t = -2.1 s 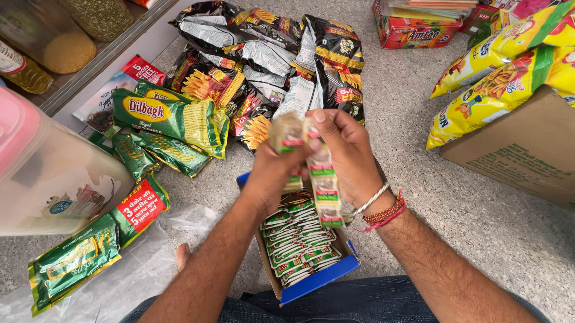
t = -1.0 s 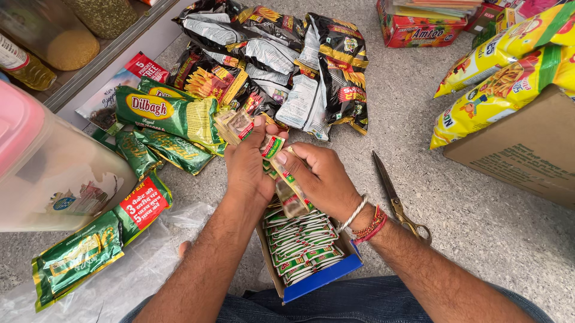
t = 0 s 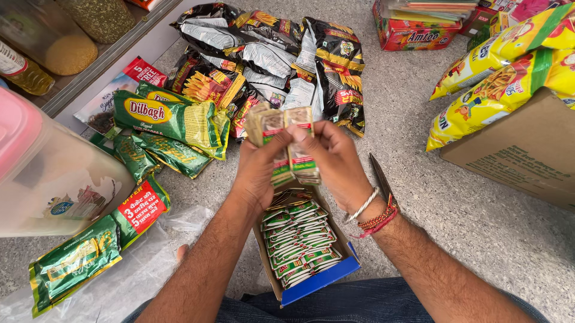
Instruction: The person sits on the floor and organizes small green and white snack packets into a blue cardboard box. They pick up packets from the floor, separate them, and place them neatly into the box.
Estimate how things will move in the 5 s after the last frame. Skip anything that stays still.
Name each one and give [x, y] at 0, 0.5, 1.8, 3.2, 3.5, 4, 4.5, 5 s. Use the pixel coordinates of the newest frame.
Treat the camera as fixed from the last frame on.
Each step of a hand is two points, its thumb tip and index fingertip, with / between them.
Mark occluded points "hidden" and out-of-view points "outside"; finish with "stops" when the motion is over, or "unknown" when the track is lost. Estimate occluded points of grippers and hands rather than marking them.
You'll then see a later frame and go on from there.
stack of small snack packets: [269, 136] [251, 129] [244, 136] [249, 129] [251, 129] [246, 127] [235, 131] [261, 138]
strip of small snack packets: [303, 148] [296, 163] [284, 179] [295, 183] [296, 183] [291, 181] [285, 180] [312, 162]
left hand: [293, 130]/[292, 122] [279, 121]/[270, 109] [262, 122]/[266, 126] [268, 123]/[271, 128] [271, 123]/[274, 131] [267, 119]/[271, 128] [242, 118]/[244, 118] [271, 119]/[277, 125]
right hand: [303, 133]/[297, 135] [289, 148]/[287, 160] [275, 159]/[282, 167] [276, 171]/[270, 178] [276, 172]/[272, 181] [282, 159]/[270, 172] [283, 159]/[273, 172] [301, 134]/[298, 126]

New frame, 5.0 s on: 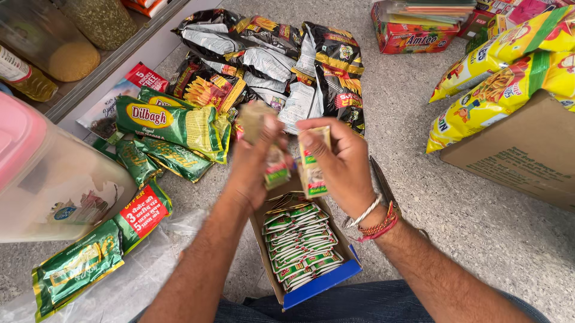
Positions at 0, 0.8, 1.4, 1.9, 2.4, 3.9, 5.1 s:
blue cardboard box of packets: [300, 239] [300, 239] [300, 239] [300, 239] [300, 239] [300, 239] [294, 222]
stack of small snack packets: [263, 139] [258, 127] [217, 137] [294, 150] [281, 137] [285, 179] [286, 172]
strip of small snack packets: [314, 163] [303, 183] [288, 190] [318, 156] hidden hidden hidden
left hand: [273, 121]/[279, 126] [290, 129]/[274, 114] [222, 115]/[223, 118] [318, 145]/[322, 141] [294, 129]/[297, 127] [281, 196]/[269, 175] [308, 244]/[287, 216]
right hand: [303, 135]/[299, 127] [287, 162]/[280, 171] [279, 164]/[282, 179] [329, 123]/[305, 129] [291, 157]/[288, 148] [302, 185]/[289, 165] [305, 174]/[295, 155]

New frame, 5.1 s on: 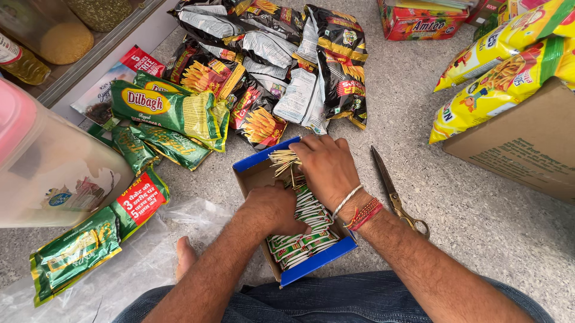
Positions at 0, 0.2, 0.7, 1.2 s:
stack of small snack packets: [286, 162] [285, 158] [279, 176] [273, 181]
left hand: [307, 235]/[286, 207] [311, 244]/[290, 206] [315, 250]/[298, 212] [314, 250]/[298, 217]
right hand: [306, 164]/[295, 145] [298, 168]/[294, 146] [291, 174]/[278, 169] [292, 178]/[274, 166]

